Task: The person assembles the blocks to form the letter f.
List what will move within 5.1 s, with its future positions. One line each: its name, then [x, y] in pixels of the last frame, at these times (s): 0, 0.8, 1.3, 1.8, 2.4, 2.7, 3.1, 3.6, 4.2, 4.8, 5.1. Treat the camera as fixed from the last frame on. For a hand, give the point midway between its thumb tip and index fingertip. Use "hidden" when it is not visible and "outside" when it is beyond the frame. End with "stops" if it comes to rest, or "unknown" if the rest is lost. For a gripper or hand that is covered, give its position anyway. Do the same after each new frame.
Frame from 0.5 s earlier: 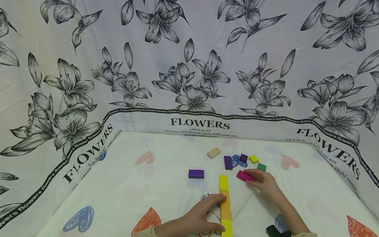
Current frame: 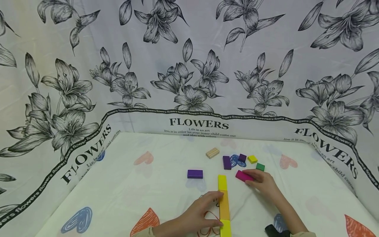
purple rectangular block: [195, 174] [195, 174] [195, 174] [198, 174] [207, 177] [209, 178] stops
left hand: [221, 209] [194, 172] [191, 172] [194, 172] [203, 174] [205, 175] [206, 176] [207, 176] [207, 176] [218, 187] [224, 198]

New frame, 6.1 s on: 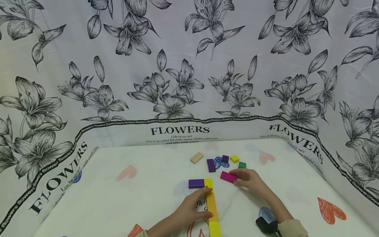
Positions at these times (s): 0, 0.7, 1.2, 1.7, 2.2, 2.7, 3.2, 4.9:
magenta rectangular block: [229, 177] [230, 177] [229, 177] [226, 177] [224, 177] [223, 176] [222, 177] [221, 181]
right hand: [228, 177] [229, 178] [229, 177] [226, 176] [224, 176] [223, 175] [222, 175] [220, 181]

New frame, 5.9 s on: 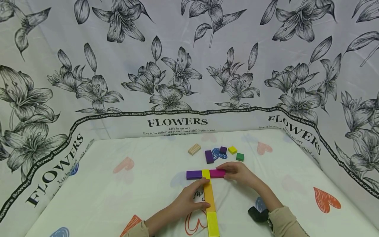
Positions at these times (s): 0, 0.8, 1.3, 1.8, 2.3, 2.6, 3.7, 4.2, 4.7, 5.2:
right hand: [216, 174] [214, 167] [212, 160] [210, 158] [208, 156] [207, 156] [206, 156] [205, 157] [202, 158] [201, 160]

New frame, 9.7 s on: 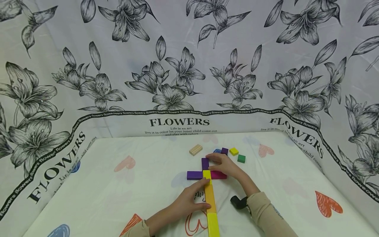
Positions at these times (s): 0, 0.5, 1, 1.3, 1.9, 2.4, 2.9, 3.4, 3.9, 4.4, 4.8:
right hand: [203, 163] [201, 157] [199, 151] [197, 150] [195, 149] stops

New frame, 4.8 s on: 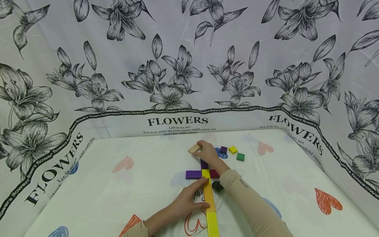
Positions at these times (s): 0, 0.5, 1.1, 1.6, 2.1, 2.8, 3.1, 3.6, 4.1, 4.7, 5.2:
natural wood block: [195, 149] [197, 147] [202, 148] [205, 149] [206, 150] stops
right hand: [191, 149] [192, 148] [198, 147] [201, 148] [202, 150] stops

